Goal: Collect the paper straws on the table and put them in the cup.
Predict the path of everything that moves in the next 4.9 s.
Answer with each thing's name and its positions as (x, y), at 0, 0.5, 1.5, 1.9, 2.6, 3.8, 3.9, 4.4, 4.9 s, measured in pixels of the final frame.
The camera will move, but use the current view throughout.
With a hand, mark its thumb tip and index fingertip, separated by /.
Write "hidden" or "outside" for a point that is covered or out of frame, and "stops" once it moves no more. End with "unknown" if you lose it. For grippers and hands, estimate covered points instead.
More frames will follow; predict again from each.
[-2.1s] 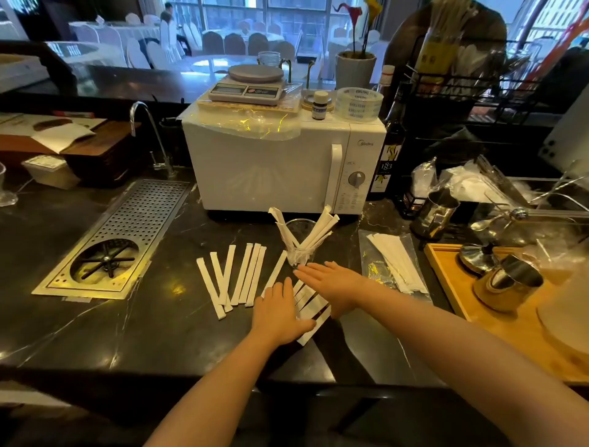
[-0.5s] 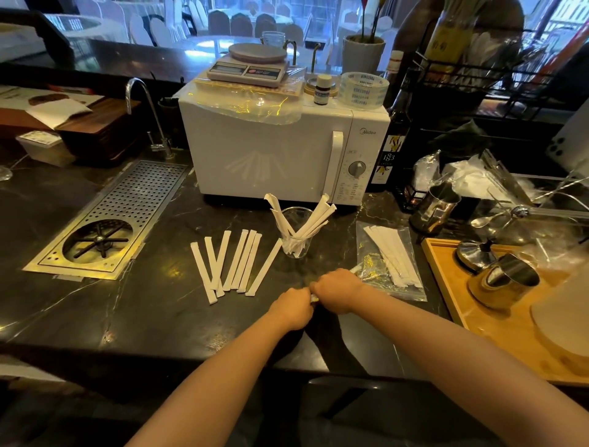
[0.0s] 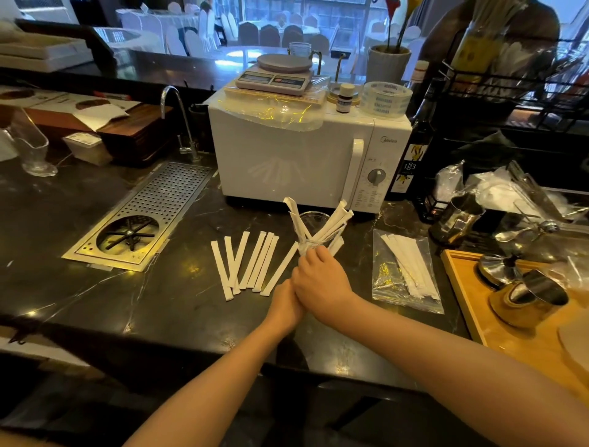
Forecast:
bunch of paper-wrapped straws: (305, 277) (258, 267) (191, 242) (170, 232) (174, 227) (245, 212) (247, 213) (242, 223) (264, 233)
bunch of paper-wrapped straws: (250, 263) (250, 263) (250, 263) (231, 264) (226, 254) (253, 218) (256, 220) (252, 237) (265, 241)
left hand: (312, 277)/(310, 274) (270, 264)/(275, 269) (203, 233)/(211, 247) (186, 225)/(183, 242) (189, 222)/(184, 235) (264, 213)/(270, 216) (267, 216)/(273, 216) (262, 226)/(269, 224) (271, 238)/(281, 242)
right hand: (299, 280)/(300, 262) (259, 263)/(260, 210) (239, 257)/(282, 245) (206, 264)/(246, 240) (227, 260)/(233, 255) (245, 218)/(252, 216) (248, 223)/(257, 215) (241, 254)/(257, 226) (240, 233)/(256, 229)

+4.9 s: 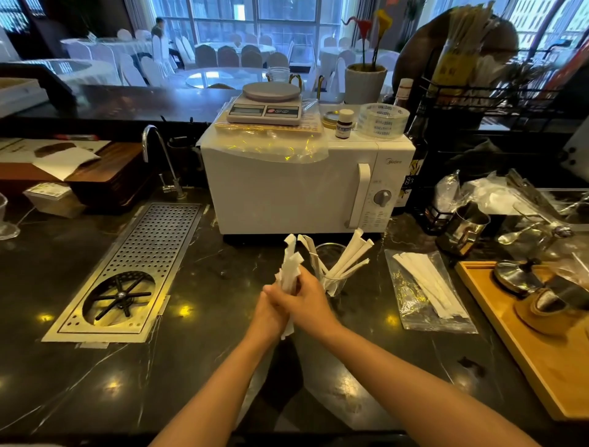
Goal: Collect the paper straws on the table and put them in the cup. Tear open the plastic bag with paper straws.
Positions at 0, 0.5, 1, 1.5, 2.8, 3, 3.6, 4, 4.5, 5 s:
bunch of paper-wrapped straws: (287, 281) (288, 298) (284, 285) (346, 180) hidden hidden hidden hidden hidden hidden
bunch of paper-wrapped straws: (290, 289) (293, 301) (294, 287) (354, 182) hidden hidden hidden hidden hidden hidden
bundle of white paper straws: (431, 284) (431, 284) (431, 284) (431, 284) (431, 284) (431, 284) (431, 284) (431, 284) (431, 284) (446, 283)
left hand: (296, 285)/(309, 289) (302, 299)/(310, 292) (293, 291)/(305, 281) (355, 176)/(365, 161) (334, 231)/(330, 205) (334, 236)/(328, 209) (356, 211)/(349, 180) (422, 221)/(418, 186) (449, 315)/(443, 281) (437, 333)/(427, 318)
right hand: (262, 286)/(276, 277) (264, 310)/(279, 289) (273, 266)/(273, 263) (333, 150)/(327, 151) (334, 244)/(345, 219) (331, 251)/(343, 226) (352, 221)/(375, 192) (420, 232)/(449, 201) (447, 311)/(468, 285) (453, 328)/(466, 312)

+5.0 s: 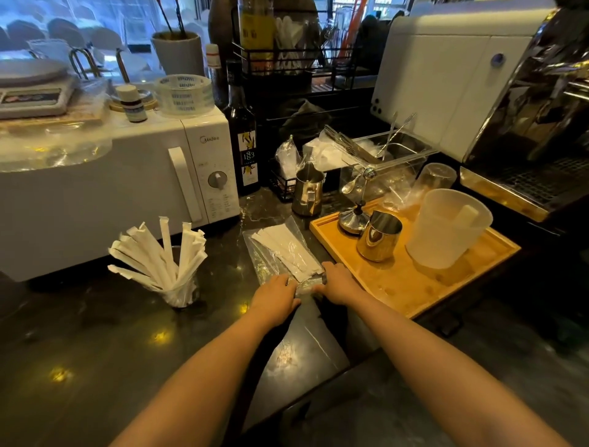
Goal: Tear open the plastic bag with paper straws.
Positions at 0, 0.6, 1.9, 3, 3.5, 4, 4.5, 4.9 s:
clear plastic zip bag: (283, 256) (283, 254) (245, 274) (31, 387) outside outside outside (7, 397)
bundle of white paper straws: (287, 251) (286, 248) (250, 289) (57, 400) (21, 394) (25, 379) (13, 379) (31, 388)
left hand: (299, 298)/(290, 286) (290, 284)/(289, 282) (235, 223)/(238, 239) (21, 324)/(60, 337) outside outside outside outside
right hand: (311, 287)/(322, 267) (321, 282)/(314, 279) (235, 219)/(237, 239) (43, 319)/(41, 347) (18, 331)/(9, 354) (77, 317)/(72, 333) (84, 315)/(73, 332) (36, 311)/(62, 347)

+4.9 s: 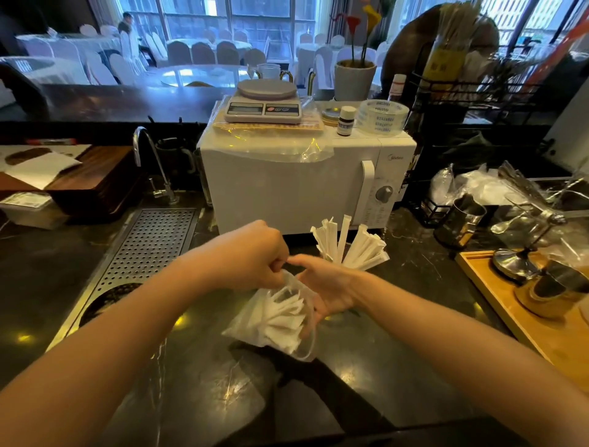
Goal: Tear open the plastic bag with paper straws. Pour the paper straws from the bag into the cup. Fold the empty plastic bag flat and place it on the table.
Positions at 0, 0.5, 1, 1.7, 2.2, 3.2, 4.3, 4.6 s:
clear plastic zip bag: (274, 320) (276, 334) (292, 238) (352, 193) (350, 209) (368, 165) (448, 161) (462, 201)
bundle of white paper straws: (277, 319) (282, 327) (302, 229) (352, 186) (346, 232) (354, 242) stops
left hand: (287, 272)/(270, 278) (318, 286)/(298, 295) (252, 213)/(262, 212) (357, 183)/(360, 177) (356, 193)/(360, 176) (359, 157)/(366, 154) (405, 129)/(423, 136) (422, 166)/(416, 160)
right hand: (281, 265)/(274, 297) (272, 308)/(267, 304) (299, 224)/(293, 205) (358, 185)/(360, 155) (351, 196)/(361, 163) (384, 162)/(383, 163) (498, 161)/(490, 178) (509, 194)/(506, 212)

